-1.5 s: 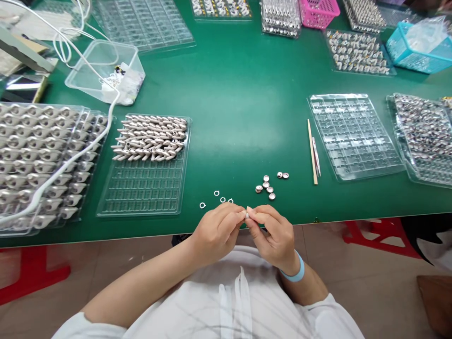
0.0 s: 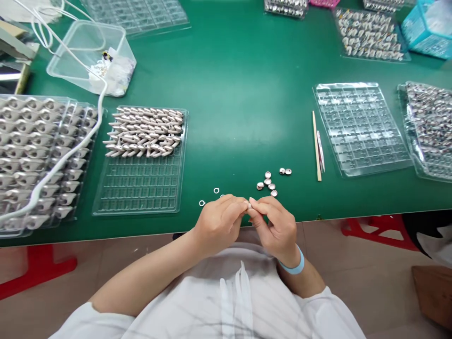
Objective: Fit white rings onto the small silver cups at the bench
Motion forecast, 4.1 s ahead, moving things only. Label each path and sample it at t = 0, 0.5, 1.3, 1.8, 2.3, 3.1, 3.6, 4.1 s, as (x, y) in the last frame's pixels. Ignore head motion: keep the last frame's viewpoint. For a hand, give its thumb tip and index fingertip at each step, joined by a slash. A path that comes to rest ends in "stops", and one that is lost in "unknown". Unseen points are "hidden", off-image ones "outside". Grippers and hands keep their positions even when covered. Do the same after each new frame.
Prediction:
left hand: (243, 208)/(251, 211) (249, 207)/(251, 205) (246, 212)/(253, 210) (245, 215)/(252, 216) (245, 216)/(253, 221) (241, 214)/(251, 217) (238, 209)/(247, 215) (240, 210)/(250, 213)

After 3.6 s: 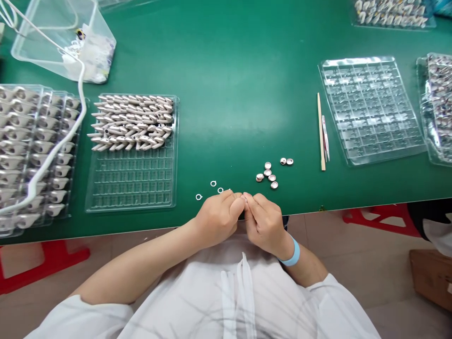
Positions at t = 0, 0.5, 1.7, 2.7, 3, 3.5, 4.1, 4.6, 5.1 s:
small silver cup with white ring: (244, 199) (246, 201) (254, 209) (251, 205) (252, 207) (252, 213) stops
left hand: (236, 203)/(246, 209) (238, 204)/(248, 207) (242, 212)/(256, 212) (244, 209)/(253, 206) (243, 211)/(254, 207) (239, 215)/(252, 213) stops
right hand: (248, 207)/(239, 195) (250, 209)/(240, 195) (259, 210)/(251, 200) (255, 212)/(245, 195) (256, 212)/(247, 198) (258, 214)/(249, 202) (258, 213)/(247, 202) (256, 214)/(246, 202) (256, 215)/(246, 201)

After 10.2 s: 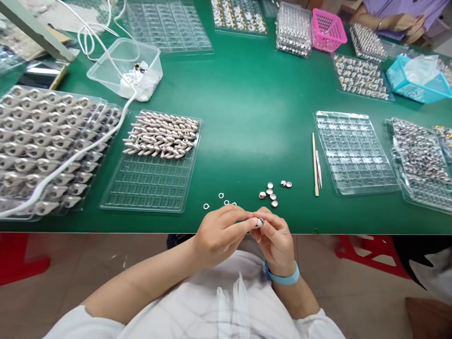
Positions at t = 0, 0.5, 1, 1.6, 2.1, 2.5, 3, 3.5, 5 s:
right hand: (262, 222)/(256, 216) (260, 222)/(254, 213) (260, 224)/(253, 212) (259, 229)/(257, 212) (259, 229)/(257, 212) (259, 227)/(257, 212) (257, 227)/(255, 213) stops

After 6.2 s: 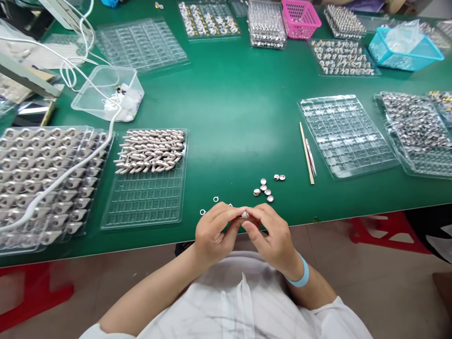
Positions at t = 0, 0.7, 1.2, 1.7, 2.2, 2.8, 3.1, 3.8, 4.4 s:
left hand: (241, 217)/(248, 212) (240, 219)/(250, 213) (241, 224)/(249, 219) (241, 226)/(251, 218) (240, 226)/(253, 217) (239, 227)/(252, 220) (240, 227)/(254, 219) (238, 222)/(251, 221) (237, 220)/(248, 219)
right hand: (247, 224)/(242, 209) (250, 220)/(241, 213) (249, 226)/(242, 210) (250, 227)/(243, 214) (251, 226)/(243, 215) (251, 228)/(243, 218) (250, 229)/(242, 218) stops

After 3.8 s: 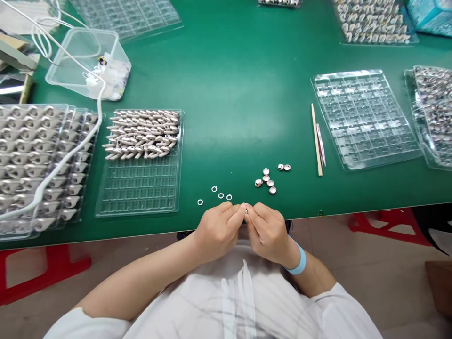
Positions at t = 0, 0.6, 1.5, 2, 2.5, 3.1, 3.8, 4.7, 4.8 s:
left hand: (238, 215)/(251, 214) (237, 212)/(248, 212) (248, 220)/(242, 209) (249, 223)/(247, 218) (245, 220)/(254, 219) (243, 221)/(254, 218) (239, 224)/(253, 222) (237, 217)/(250, 219) (240, 215)/(252, 215)
right hand: (250, 218)/(239, 210) (247, 215)/(238, 211) (256, 225)/(248, 206) (255, 225)/(248, 208) (256, 222)/(248, 204) (255, 223)/(245, 207) (251, 225)/(241, 212) (250, 221)/(241, 208) (251, 218)/(241, 203)

